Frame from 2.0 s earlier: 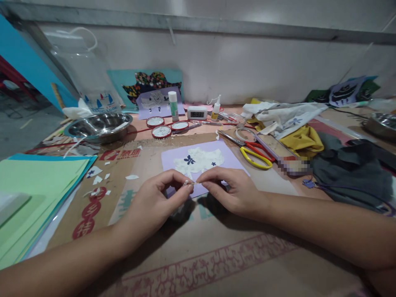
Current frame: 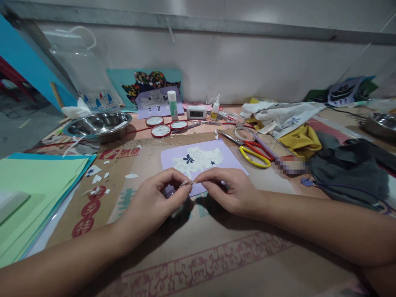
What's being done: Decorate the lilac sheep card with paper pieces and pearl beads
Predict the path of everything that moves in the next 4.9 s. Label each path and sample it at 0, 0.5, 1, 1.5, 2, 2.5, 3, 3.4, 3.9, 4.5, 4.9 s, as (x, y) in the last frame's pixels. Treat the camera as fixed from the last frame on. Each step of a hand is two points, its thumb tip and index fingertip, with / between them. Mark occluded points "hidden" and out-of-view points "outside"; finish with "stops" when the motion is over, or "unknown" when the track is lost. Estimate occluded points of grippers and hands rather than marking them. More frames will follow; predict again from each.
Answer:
strip of pearl beads: (184, 184) (184, 184) (184, 181) (185, 181) (185, 182) (185, 181) (185, 179) (185, 184) (179, 189) (187, 198) (182, 192)
left hand: (191, 185)/(189, 189) (191, 185)/(189, 189) (191, 184)/(189, 188) (191, 184)/(189, 188) (192, 184)/(190, 187) (191, 184)/(189, 187) (190, 182)/(189, 191) (191, 186)/(189, 196) (193, 187)/(190, 193) (196, 197)/(195, 203) (194, 190)/(191, 198)
right hand: (204, 183)/(194, 184) (204, 184)/(195, 185) (204, 190)/(193, 191) (204, 182)/(195, 183) (204, 182)/(195, 184) (204, 184)/(195, 185) (201, 177)/(198, 178) (193, 192)/(193, 194) (196, 186)/(197, 186) (202, 195)/(200, 199) (198, 189)/(195, 190)

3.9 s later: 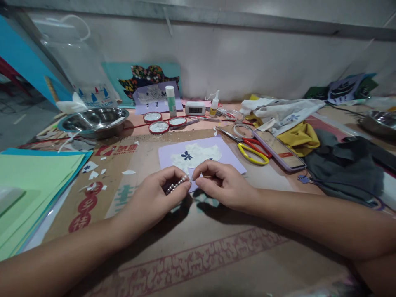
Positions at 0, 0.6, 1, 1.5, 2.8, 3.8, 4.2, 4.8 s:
strip of pearl beads: (176, 185) (184, 194) (179, 188) (182, 191) (179, 186) (175, 181) (177, 180) (178, 181)
left hand: (190, 183)/(187, 189) (194, 193)/(192, 199) (191, 186)/(188, 194) (193, 190)/(190, 197) (193, 184)/(192, 190) (188, 179)/(188, 182) (187, 180)/(187, 185) (187, 181)/(187, 186)
right hand: (194, 182)/(194, 183) (199, 192)/(197, 195) (195, 185)/(193, 186) (197, 188)/(194, 189) (194, 181)/(195, 179) (201, 179)/(195, 181) (202, 178)/(192, 179) (201, 180)/(191, 182)

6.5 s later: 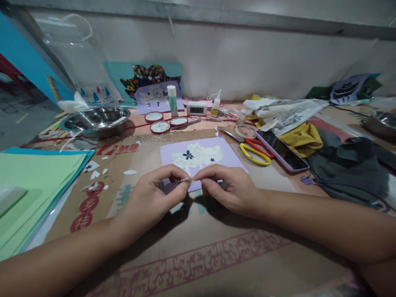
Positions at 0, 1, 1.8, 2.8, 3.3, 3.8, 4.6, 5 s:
left hand: (187, 182)/(188, 186) (188, 182)/(188, 184) (190, 179)/(191, 182) (191, 178)/(193, 178) (192, 179)/(193, 181) (192, 177)/(191, 179) (191, 179)/(194, 179) (192, 174)/(194, 172)
right hand: (204, 180)/(192, 180) (204, 182)/(192, 182) (205, 179)/(194, 177) (204, 181)/(193, 181) (205, 178)/(194, 177) (208, 177)/(199, 175) (205, 179)/(196, 180) (202, 182)/(194, 183)

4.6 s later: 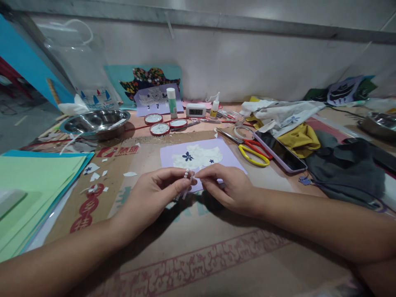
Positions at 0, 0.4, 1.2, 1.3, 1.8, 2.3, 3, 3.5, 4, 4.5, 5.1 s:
right hand: (204, 180)/(195, 181) (202, 184)/(193, 184) (204, 176)/(196, 176) (204, 176)/(196, 175) (203, 174)/(197, 173) (207, 178)/(199, 178) (203, 174)/(196, 174) (203, 174)/(197, 173) (202, 175)/(194, 175) (201, 172)/(196, 171) (201, 175)/(194, 174)

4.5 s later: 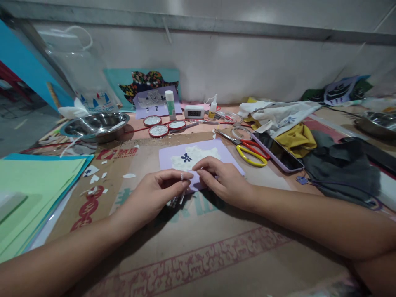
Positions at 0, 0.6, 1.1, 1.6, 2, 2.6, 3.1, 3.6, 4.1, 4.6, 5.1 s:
strip of pearl beads: (181, 183) (181, 183) (179, 183) (181, 183) (182, 182) (181, 185) (180, 184) (185, 180) (183, 196) (183, 192) (164, 169)
left hand: (192, 182)/(192, 179) (192, 182)/(194, 180) (191, 178)/(190, 176) (191, 181)/(194, 180) (192, 182)/(194, 181) (191, 181)/(195, 182) (192, 179)/(190, 168) (191, 183)/(193, 169) (190, 175)/(187, 183) (187, 170)/(183, 176) (166, 151)/(164, 157)
right hand: (198, 172)/(194, 172) (198, 176)/(192, 174) (201, 172)/(196, 170) (198, 176)/(193, 175) (197, 176)/(193, 175) (194, 176)/(192, 177) (205, 160)/(201, 161) (195, 173)/(196, 177) (192, 182)/(194, 170) (192, 182)/(190, 182) outside

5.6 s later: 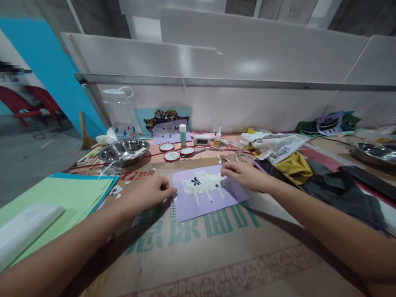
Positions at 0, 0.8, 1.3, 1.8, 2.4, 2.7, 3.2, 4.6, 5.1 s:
lilac sheep card: (207, 190) (207, 190) (207, 190) (207, 190) (205, 183) (208, 184) (215, 186) stops
red lid with white pieces: (172, 156) (170, 155) (160, 173) stops
left hand: (175, 189)/(165, 197) (166, 164)/(167, 165) (157, 173)/(155, 178) (159, 172)/(160, 175) (162, 173)/(160, 175) (162, 173)/(162, 176) (160, 172)/(160, 172) (158, 173)/(159, 170) (158, 170)/(156, 173)
right hand: (221, 171)/(221, 176) (213, 166)/(210, 166) (218, 165)/(213, 164) (223, 163)/(220, 165) (199, 194)/(194, 190) (197, 221)/(186, 205) (202, 219)/(193, 210) (202, 213)/(192, 211) (203, 215)/(193, 211)

